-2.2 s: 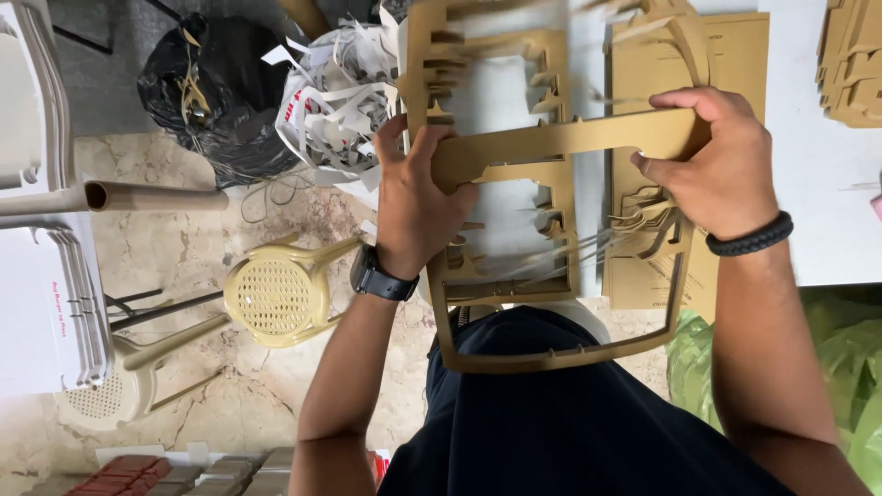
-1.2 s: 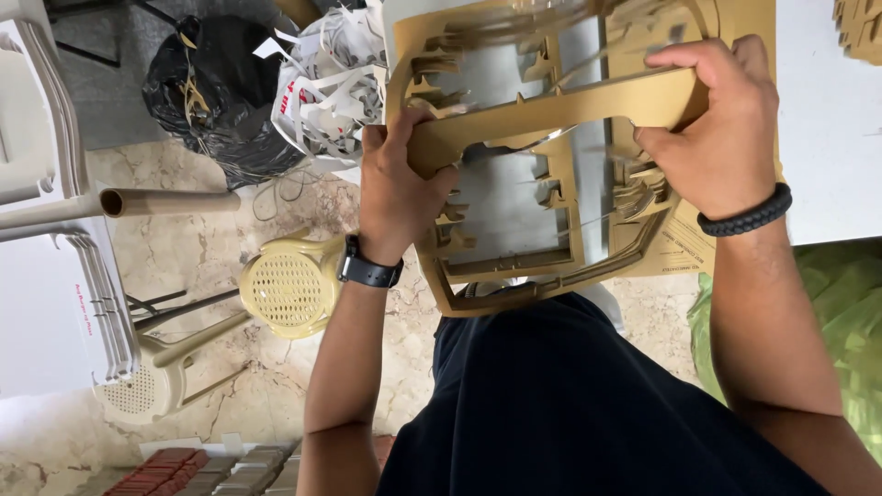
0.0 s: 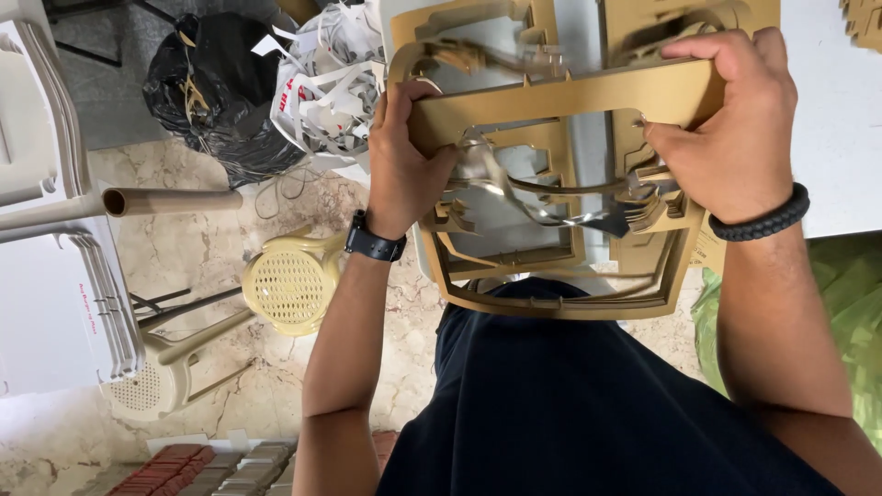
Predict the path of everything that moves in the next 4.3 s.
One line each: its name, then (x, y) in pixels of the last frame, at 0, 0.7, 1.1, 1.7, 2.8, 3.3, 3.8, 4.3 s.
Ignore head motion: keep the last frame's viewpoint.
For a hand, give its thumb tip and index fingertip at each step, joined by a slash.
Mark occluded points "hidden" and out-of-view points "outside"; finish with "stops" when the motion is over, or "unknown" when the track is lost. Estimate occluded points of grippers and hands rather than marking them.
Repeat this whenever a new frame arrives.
bunch of brown cardboard offcut frames: (562, 99) (571, 103) (580, 108) (575, 127) (544, 118) (537, 114) (530, 78) (502, 150)
left hand: (453, 145)/(436, 98) (460, 148)/(448, 95) (477, 151)/(458, 106) (484, 170)/(463, 121) (452, 160)/(445, 112) (440, 171)/(426, 120) (423, 142)/(412, 91) (454, 179)/(442, 142)
right hand: (653, 122)/(671, 50) (662, 131)/(683, 60) (667, 140)/(691, 68) (669, 159)/(684, 90) (607, 136)/(634, 93) (609, 133)/(613, 71) (596, 99)/(608, 31) (538, 166)/(550, 119)

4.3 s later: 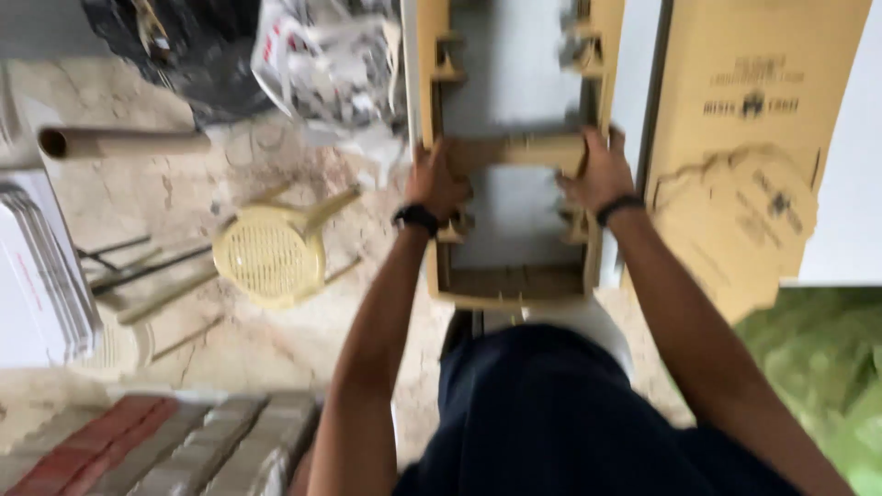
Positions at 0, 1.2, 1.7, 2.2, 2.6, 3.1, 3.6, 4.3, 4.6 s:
bunch of die-cut brown box blanks: (733, 231) (731, 236) (736, 223) (715, 232) (732, 248) (831, 251) outside outside outside
left hand: (465, 186)/(455, 141) outside unknown
right hand: (557, 182)/(579, 131) (768, 261)/(818, 256) (764, 192)/(812, 158) (712, 201)/(724, 156) (714, 213)/(720, 182) outside/(855, 202) outside outside (785, 265)/(809, 201)

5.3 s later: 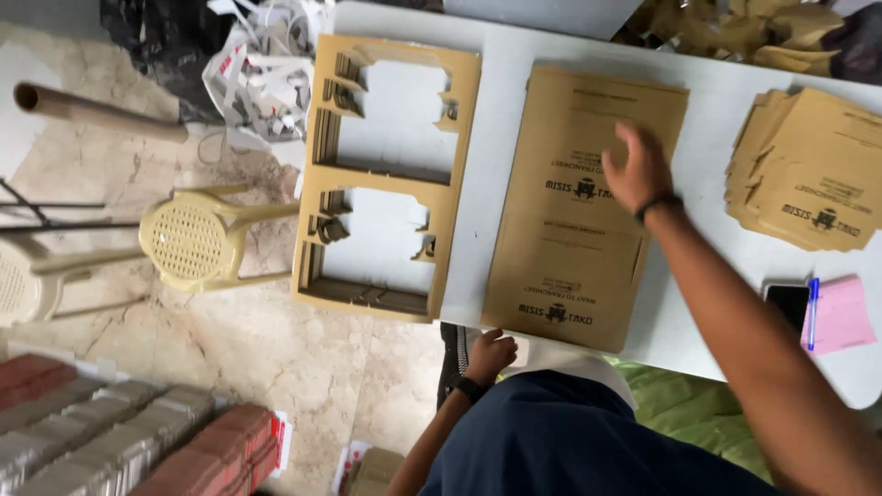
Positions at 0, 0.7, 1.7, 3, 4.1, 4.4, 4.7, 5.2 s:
stack of printed brown cardboard sheets: (582, 209) (578, 212) (577, 202) (579, 202) (621, 216) (584, 222) (575, 228) (566, 252)
left hand: (504, 352)/(509, 349) (535, 334)/(532, 324) (541, 333)/(534, 324) (495, 299)/(479, 284) (525, 285)/(515, 258) (515, 299)/(496, 285) (490, 319)/(479, 295) (487, 338)/(478, 298)
right hand: (607, 156)/(617, 131) (595, 93)/(596, 78) (596, 86)/(603, 81) (600, 328)/(627, 306) (638, 310)/(650, 285) (599, 315)/(617, 307) (606, 354)/(627, 319) (600, 364)/(630, 319)

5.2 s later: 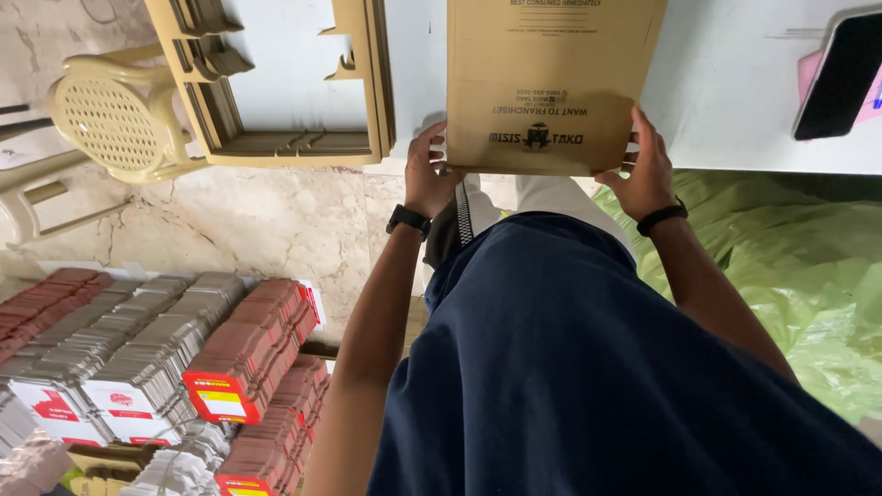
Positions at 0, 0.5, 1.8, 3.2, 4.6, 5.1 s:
stack of printed brown cardboard sheets: (549, 28) outside outside outside outside outside
left hand: (463, 171)/(445, 123) (459, 166)/(446, 138) (492, 97)/(499, 61) (474, 153)/(447, 146) (442, 94)/(425, 58) outside
right hand: (600, 176)/(638, 111) (601, 173)/(638, 120) (695, 75)/(716, 34) (600, 133)/(636, 130) (661, 58)/(671, 27) outside

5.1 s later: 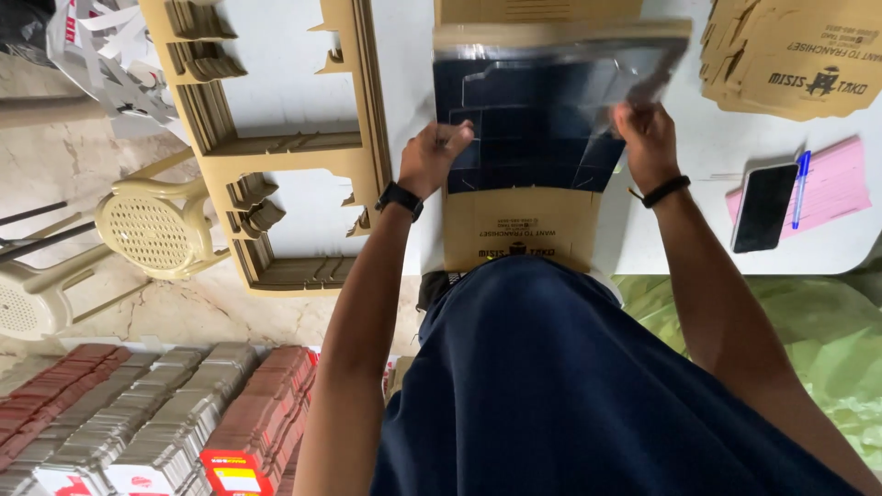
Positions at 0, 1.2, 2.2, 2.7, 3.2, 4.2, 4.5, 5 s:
stack of printed brown cardboard sheets: (544, 96) (519, 159) (524, 167) (520, 165) (522, 172) stops
left hand: (475, 131)/(461, 137) (411, 232)/(420, 215) (454, 260)/(432, 210) (466, 291)/(440, 271) (453, 272)/(449, 274) (477, 275)/(458, 276) (472, 285)/(453, 283) (460, 247)/(450, 263)
right hand: (620, 108)/(622, 119) (646, 227)/(615, 213) (598, 251)/(615, 218) (581, 262)/(605, 230) (465, 286)/(490, 298) (477, 284)/(483, 293) (483, 281)/(488, 293) (451, 238)/(473, 264)

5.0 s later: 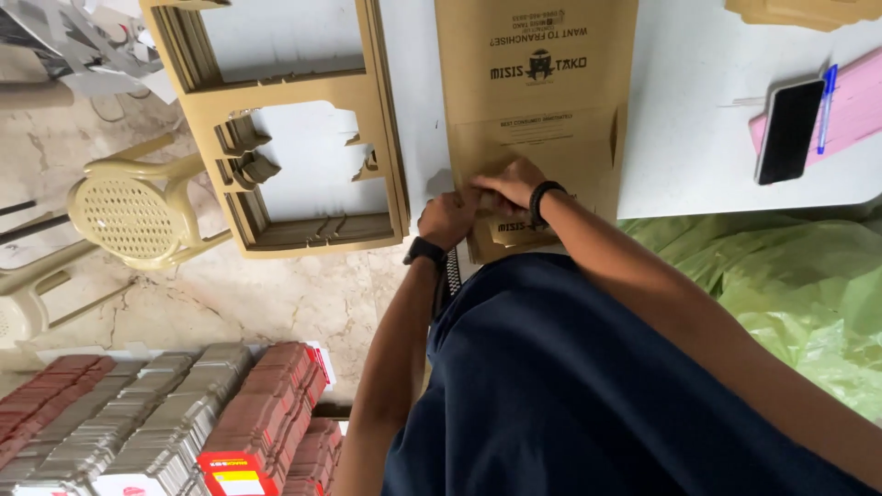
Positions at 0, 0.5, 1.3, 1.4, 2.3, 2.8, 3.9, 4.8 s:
left hand: (478, 194)/(466, 216) (476, 186)/(460, 208) (482, 187)/(458, 207) (481, 195)/(458, 208) (479, 197)/(467, 211) (484, 193)/(461, 195) (486, 184)/(474, 187) (494, 213)/(448, 185)
right hand: (470, 179)/(495, 208) (481, 182)/(491, 205) (483, 201)/(503, 219) (480, 204)/(504, 220) (493, 196)/(496, 211) (492, 200)/(497, 213) (498, 210)/(497, 202) (749, 144)/(803, 131)

